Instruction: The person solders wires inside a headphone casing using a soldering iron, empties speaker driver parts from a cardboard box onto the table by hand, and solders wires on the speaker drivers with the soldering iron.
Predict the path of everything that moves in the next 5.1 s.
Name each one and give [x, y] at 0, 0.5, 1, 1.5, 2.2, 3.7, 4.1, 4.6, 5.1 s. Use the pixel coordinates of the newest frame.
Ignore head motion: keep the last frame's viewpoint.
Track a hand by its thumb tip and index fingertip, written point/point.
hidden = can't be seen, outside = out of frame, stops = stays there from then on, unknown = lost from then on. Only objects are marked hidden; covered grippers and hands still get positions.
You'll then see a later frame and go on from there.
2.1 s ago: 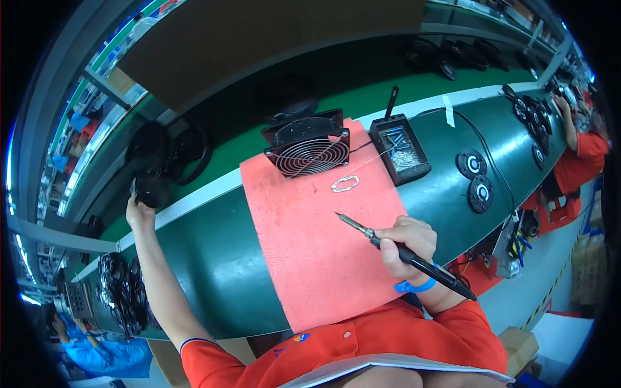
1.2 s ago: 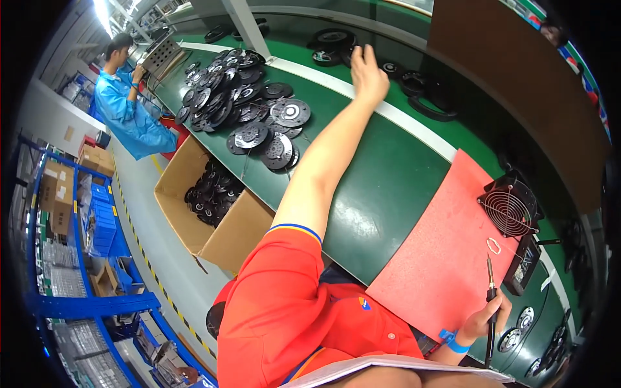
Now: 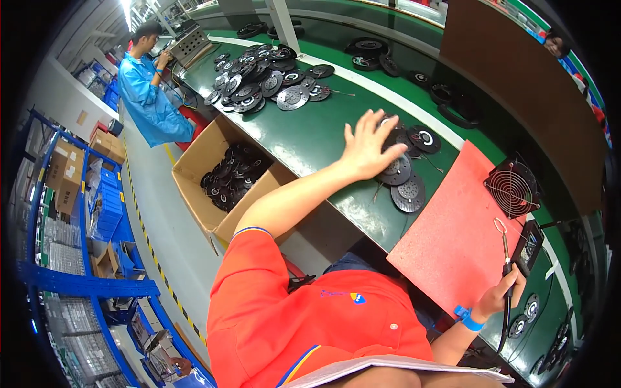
soldering iron: hidden [522, 297] [518, 385] outside hidden hidden hidden hidden hidden
open cardboard box: [231, 182] [231, 182] [231, 182] [231, 182] [231, 182] [243, 186] [233, 191] [241, 186] [247, 188]
left hand: [400, 150]/[390, 116] [273, 88]/[261, 79] [305, 90]/[296, 75] [289, 89]/[275, 77] [298, 136]/[297, 133] [194, 193]/[177, 195] [210, 216]/[204, 206] [210, 215]/[206, 211] [209, 215]/[204, 215]

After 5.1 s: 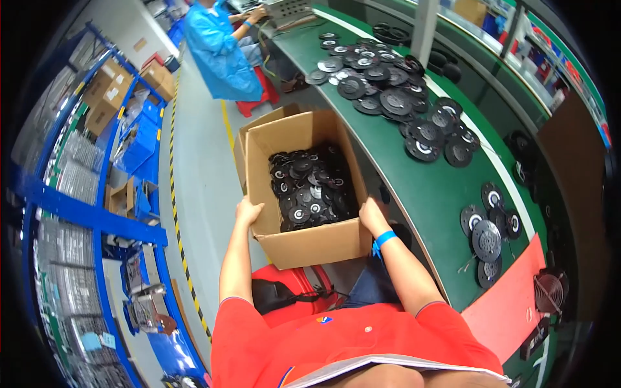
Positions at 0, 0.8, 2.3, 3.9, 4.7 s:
open cardboard box: [308, 189] [302, 194] [305, 205] stops
large bunch of speaker drivers: hidden hidden [313, 215] [318, 208] [291, 187]
left hand: [258, 205]/[252, 203] [250, 207]/[244, 191] [297, 220]/[279, 224] [311, 206]/[312, 205] [268, 171]/[279, 166]
right hand: [360, 205]/[364, 206] [357, 205]/[363, 201] [344, 204]/[355, 206] [323, 203]/[333, 204] [291, 169]/[296, 159]

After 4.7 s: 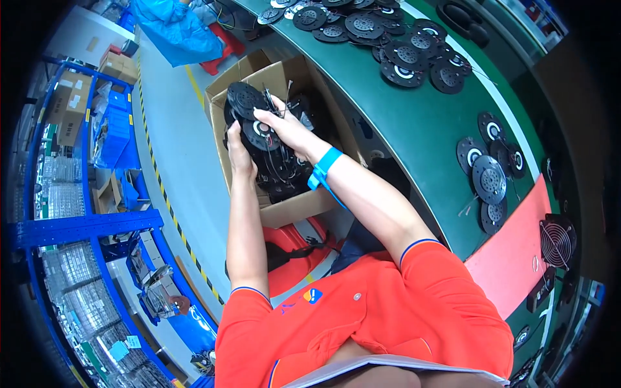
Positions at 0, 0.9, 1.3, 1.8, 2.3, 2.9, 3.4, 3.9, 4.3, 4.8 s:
large bunch of speaker drivers: [262, 134] [263, 114] [269, 98] [448, 33] [454, 100] [469, 154] [454, 144] [461, 140] [451, 137] [438, 128]
single black speaker driver: hidden hidden hidden hidden [444, 207] hidden hidden hidden hidden [378, 179]
left hand: [233, 122]/[246, 113] [241, 106]/[254, 97] [241, 87]/[258, 79] outside [458, 72]/[476, 74] [475, 95]/[448, 82] [436, 243]/[427, 244] [421, 239]/[429, 223] [424, 231]/[428, 219] [359, 180]/[359, 153]
right hand: [256, 114]/[264, 101] [270, 96]/[267, 89] [278, 79]/[273, 73] outside [486, 83]/[487, 84] [501, 131]/[507, 128] [499, 150]/[514, 127] [527, 144]/[531, 130] [517, 141]/[521, 136] [514, 143]/[515, 136]

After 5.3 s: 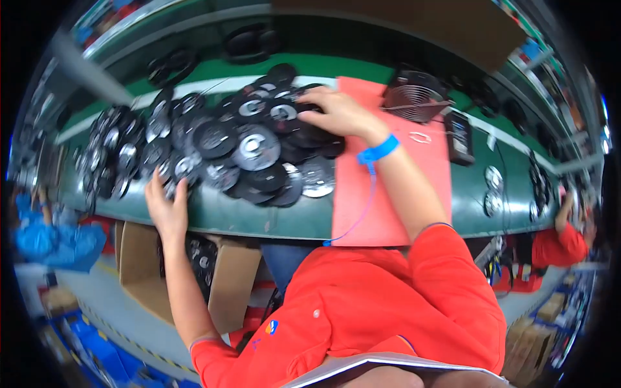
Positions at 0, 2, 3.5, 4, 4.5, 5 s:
single black speaker driver: [175, 177] [176, 194] stops
black headphones: [252, 44] hidden [395, 169] [390, 148] [398, 162] [398, 162]
handful of speaker drivers: hidden hidden [199, 247] [153, 250] [105, 169] [154, 139]
left hand: [179, 182]/[158, 168] [198, 220]/[187, 226] [207, 234]/[190, 235] [159, 258]/[150, 246] [110, 170]/[112, 156] [144, 125]/[143, 129]

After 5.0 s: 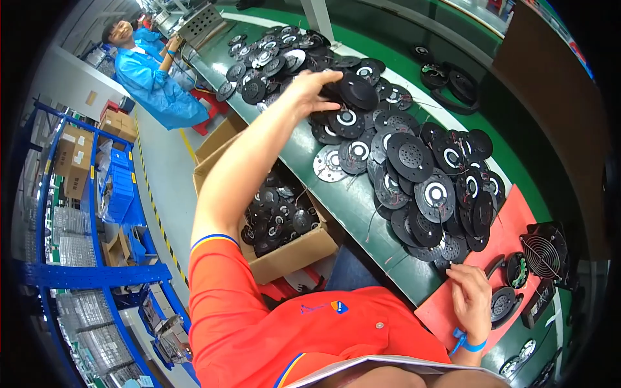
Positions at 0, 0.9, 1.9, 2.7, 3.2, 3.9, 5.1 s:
handful of speaker drivers: hidden hidden [292, 227] [292, 228] [289, 232] [265, 213] [374, 95]
left hand: [340, 72]/[333, 73] [268, 261]/[282, 230] [293, 247]/[297, 219] [299, 244]/[297, 217] [296, 248]/[299, 229] [261, 211]/[260, 205] [383, 91]/[371, 79]
right hand: [458, 285]/[453, 273] [428, 296]/[430, 287] [431, 289]/[430, 285] [428, 287]/[427, 283] [424, 286]/[423, 284] [416, 282]/[417, 280] [409, 284]/[411, 283]

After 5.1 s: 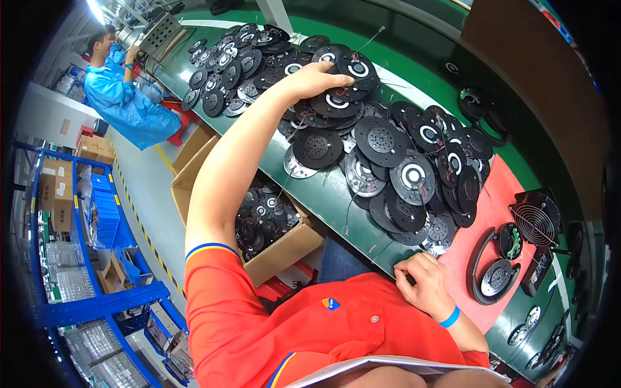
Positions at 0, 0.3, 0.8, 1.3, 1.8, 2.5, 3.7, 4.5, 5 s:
handful of speaker drivers: [340, 85] [329, 103] [336, 103] stops
handful of speaker drivers: hidden hidden hidden hidden [238, 188] [237, 189] [249, 46] hidden hidden
left hand: [348, 81]/[336, 70] [322, 86]/[307, 64] [229, 216]/[214, 196] [239, 195]/[226, 176] [244, 192]/[232, 178] [229, 196]/[226, 180] [236, 49]/[229, 44] [205, 103]/[202, 94] [285, 267]/[284, 245]
right hand: [400, 271]/[402, 270] [401, 272]/[403, 272] [398, 276]/[397, 261] [409, 279]/[411, 269] [407, 268]/[408, 256] [414, 273]/[417, 264] [391, 278]/[397, 273] [401, 279]/[403, 277] [402, 276]/[409, 278]

